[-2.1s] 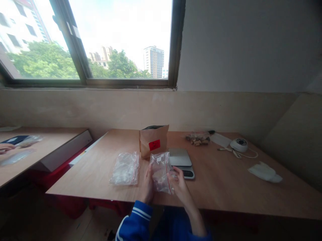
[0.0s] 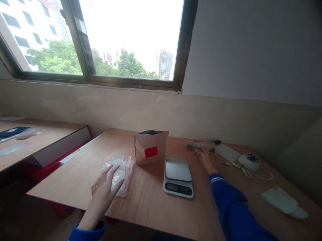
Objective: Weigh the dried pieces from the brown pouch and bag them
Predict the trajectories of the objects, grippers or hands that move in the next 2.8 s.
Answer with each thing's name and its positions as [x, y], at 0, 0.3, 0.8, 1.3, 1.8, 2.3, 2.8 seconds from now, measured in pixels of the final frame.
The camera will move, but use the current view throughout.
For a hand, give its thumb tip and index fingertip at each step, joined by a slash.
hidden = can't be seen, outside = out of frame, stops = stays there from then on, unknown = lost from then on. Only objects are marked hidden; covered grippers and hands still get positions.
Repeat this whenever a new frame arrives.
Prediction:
clear zip bag with red seal: [201, 146] [201, 147] [172, 191] [165, 194] [158, 195] [151, 199] [152, 203]
left hand: [118, 178]/[116, 168] [122, 181]/[125, 177] [154, 201]/[157, 199] [167, 210]/[168, 211] [171, 219]/[172, 209] [162, 210]/[163, 218] [166, 212]/[164, 225]
right hand: [200, 155]/[198, 155] [204, 145]/[205, 146] [187, 170]/[186, 170] [173, 200]/[170, 197] [170, 205]/[167, 204] [159, 212]/[159, 214] [168, 206]/[167, 208]

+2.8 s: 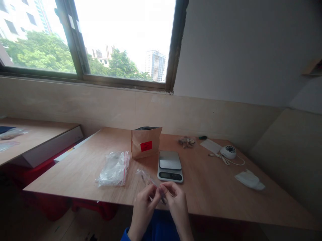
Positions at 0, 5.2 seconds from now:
clear zip bag with red seal: [149, 182] [150, 165]
left hand: [160, 189]/[159, 199] [145, 170]/[143, 165]
right hand: [162, 183]/[161, 186] [146, 171]/[143, 165]

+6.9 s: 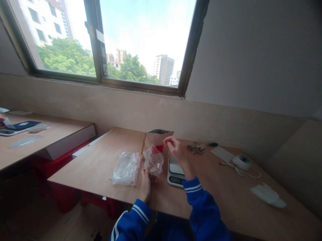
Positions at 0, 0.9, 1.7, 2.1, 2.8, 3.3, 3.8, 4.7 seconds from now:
clear zip bag with red seal: [153, 161] [156, 165] [156, 162] [157, 162] [168, 172] [130, 166] [129, 164] [130, 167]
clear zip bag with red seal: [197, 148] [197, 148] [197, 148] [197, 148] [197, 148] [197, 148] [200, 149] [176, 177]
small dark dried piece: hidden [156, 170] [158, 130] hidden hidden hidden hidden hidden
left hand: [148, 167]/[150, 167] [149, 167]/[150, 166] [148, 167]/[149, 166] [151, 167]/[151, 166] [159, 164]/[160, 166] [127, 152]/[126, 156] [134, 173]/[134, 169] [171, 183]/[167, 186]
right hand: [166, 142]/[163, 142] [154, 172]/[154, 169] [163, 130]/[161, 130] [165, 156]/[166, 151] [171, 166]/[173, 167] [195, 151]/[195, 147] [195, 156]/[195, 158] [184, 175]/[187, 173]

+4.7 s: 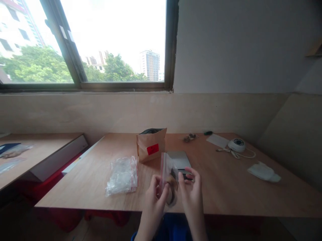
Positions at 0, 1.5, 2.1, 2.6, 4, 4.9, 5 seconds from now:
clear zip bag with red seal: [170, 179] [172, 186] [174, 184] [162, 171] [156, 175] [153, 172] [154, 172]
long brown dried piece: hidden hidden hidden hidden [157, 166] [162, 136] [159, 128]
left hand: [168, 184]/[166, 187] [162, 191]/[162, 206] [163, 185]/[171, 179] [156, 170]/[159, 173] [150, 170]/[158, 169] [146, 171]/[155, 167] [147, 171]/[155, 167]
right hand: [180, 173]/[185, 169] [187, 175]/[186, 176] [191, 174]/[186, 174] [175, 174]/[170, 170] [161, 170]/[162, 163] [167, 136]/[173, 134] [163, 128]/[169, 126]

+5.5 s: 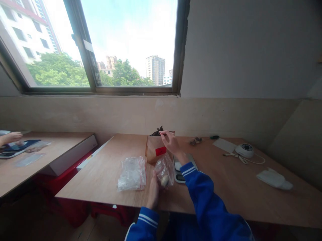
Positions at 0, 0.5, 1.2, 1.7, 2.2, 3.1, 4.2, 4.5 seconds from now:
pale dried slice: [165, 181] [164, 180] [165, 179] [172, 138] [164, 134] hidden [171, 144] [171, 144]
left hand: [155, 170]/[165, 171] [156, 169]/[164, 166] [161, 179]/[160, 169] unknown
right hand: [162, 136]/[160, 136] [174, 141]/[170, 141] [169, 182]/[164, 177] [174, 138]/[173, 137] [171, 137]/[167, 132] [165, 131]/[166, 133] [172, 161]/[172, 163] [168, 156]/[166, 158]

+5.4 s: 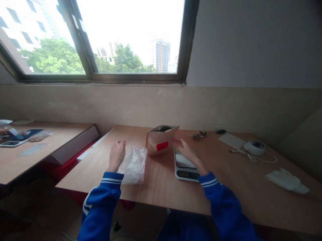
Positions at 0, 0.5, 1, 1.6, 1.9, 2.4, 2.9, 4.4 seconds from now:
clear zip bag with red seal: [200, 135] [200, 135] [200, 135] [212, 161] [222, 169] [199, 189] [178, 200] [193, 202]
brown paper pouch with red label: [162, 141] [165, 142] [170, 143] [164, 150] [161, 152] stops
left hand: [125, 141]/[124, 141] [156, 149]/[147, 138] [160, 150]/[152, 142] unknown
right hand: [174, 142]/[173, 140] [196, 139]/[193, 136] [201, 141]/[200, 142] [229, 164]/[228, 164] [239, 180]/[239, 180] [219, 191]/[218, 187] [196, 200]/[189, 198] [208, 186]/[207, 189]

